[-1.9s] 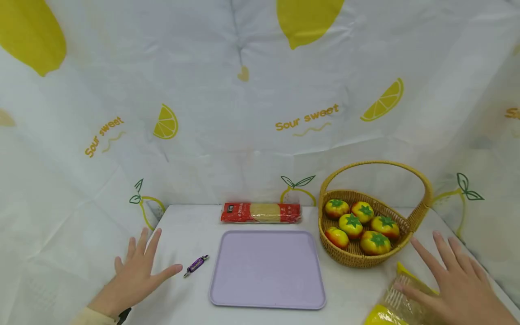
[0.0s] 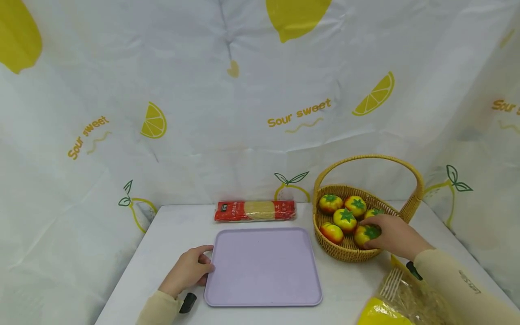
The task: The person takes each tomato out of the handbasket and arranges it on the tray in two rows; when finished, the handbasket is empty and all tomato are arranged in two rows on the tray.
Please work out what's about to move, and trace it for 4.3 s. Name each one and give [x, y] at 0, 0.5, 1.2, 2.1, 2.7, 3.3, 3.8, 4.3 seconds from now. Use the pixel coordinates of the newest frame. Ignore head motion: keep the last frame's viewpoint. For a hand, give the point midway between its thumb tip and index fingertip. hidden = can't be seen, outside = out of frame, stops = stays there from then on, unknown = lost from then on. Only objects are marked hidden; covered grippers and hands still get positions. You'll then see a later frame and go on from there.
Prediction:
yellow-red toy tomato: [367, 236] [365, 223] [284, 223] [232, 241] [231, 244] stops
right hand: [369, 237] [365, 223] [283, 222] [231, 241] [230, 243] [229, 242] [227, 240] [252, 224]

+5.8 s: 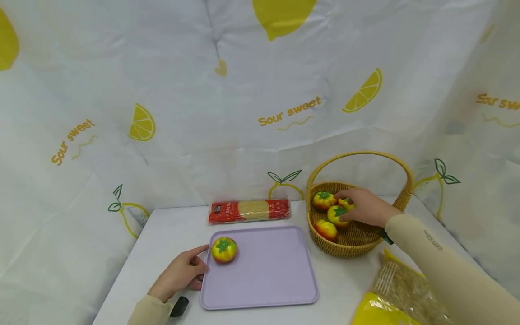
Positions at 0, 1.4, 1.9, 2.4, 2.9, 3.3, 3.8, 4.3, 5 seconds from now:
yellow-red toy tomato: [338, 216] [342, 212] [318, 213] [274, 231] [258, 246] stops
right hand: [342, 210] [343, 213] [318, 214] [276, 232] [259, 247] stops

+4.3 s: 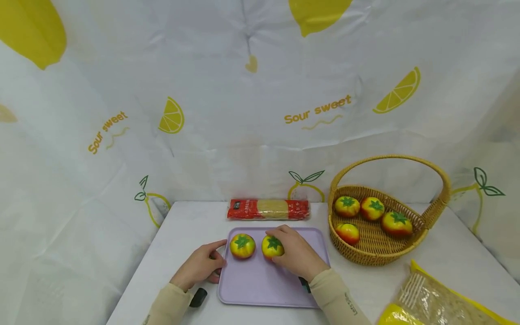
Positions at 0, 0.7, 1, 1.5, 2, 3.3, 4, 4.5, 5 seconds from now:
yellow-red toy tomato: [348, 233] [348, 233] [348, 233] [348, 233] [347, 233] [347, 228] [332, 220] [311, 229] [303, 240]
right hand: [274, 247] [275, 245] [294, 232] [350, 224] [357, 227] [355, 222] [340, 217] [319, 228] [311, 240]

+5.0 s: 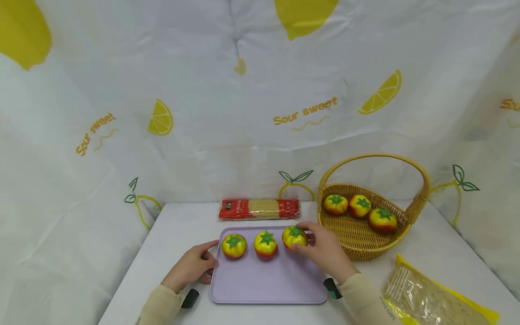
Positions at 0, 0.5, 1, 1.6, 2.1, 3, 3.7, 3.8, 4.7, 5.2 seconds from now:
yellow-red toy tomato: [294, 238] [295, 243] [296, 244] [297, 249] stops
yellow-red toy tomato: [383, 220] [383, 220] [383, 220] [383, 220] [380, 217] [379, 218] [379, 219] [379, 219] [306, 230] [252, 256]
right hand: [301, 238] [301, 243] [302, 244] [324, 238] [373, 216] [384, 219] [385, 220] [385, 220] [310, 233] [254, 260]

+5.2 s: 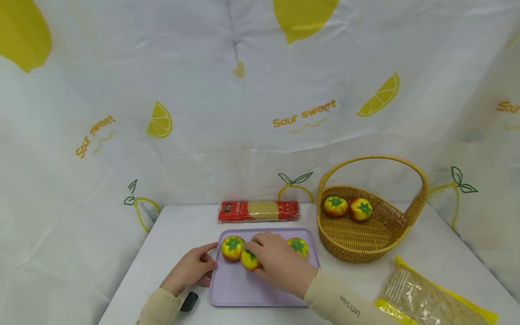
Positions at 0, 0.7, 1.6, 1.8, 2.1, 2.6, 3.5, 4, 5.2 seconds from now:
yellow-red toy tomato: [251, 258] [229, 281] stops
right hand: [253, 261] [232, 286] [234, 282] [252, 269] [302, 241] [352, 207] [366, 203] [363, 206] [355, 215]

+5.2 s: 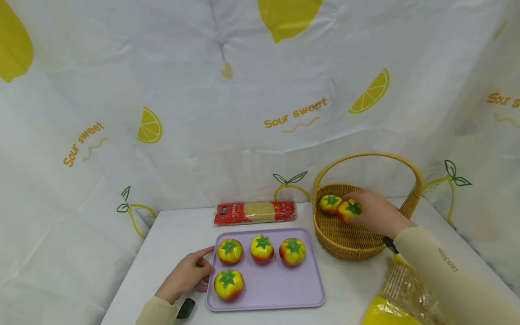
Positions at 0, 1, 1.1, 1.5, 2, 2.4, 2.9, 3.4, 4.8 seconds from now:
yellow-red toy tomato: [350, 211] [278, 258] [272, 266] [264, 281] stops
right hand: [350, 213] [279, 261] [272, 268] [263, 284] [263, 286] [262, 285] [271, 275] [316, 228] [338, 200]

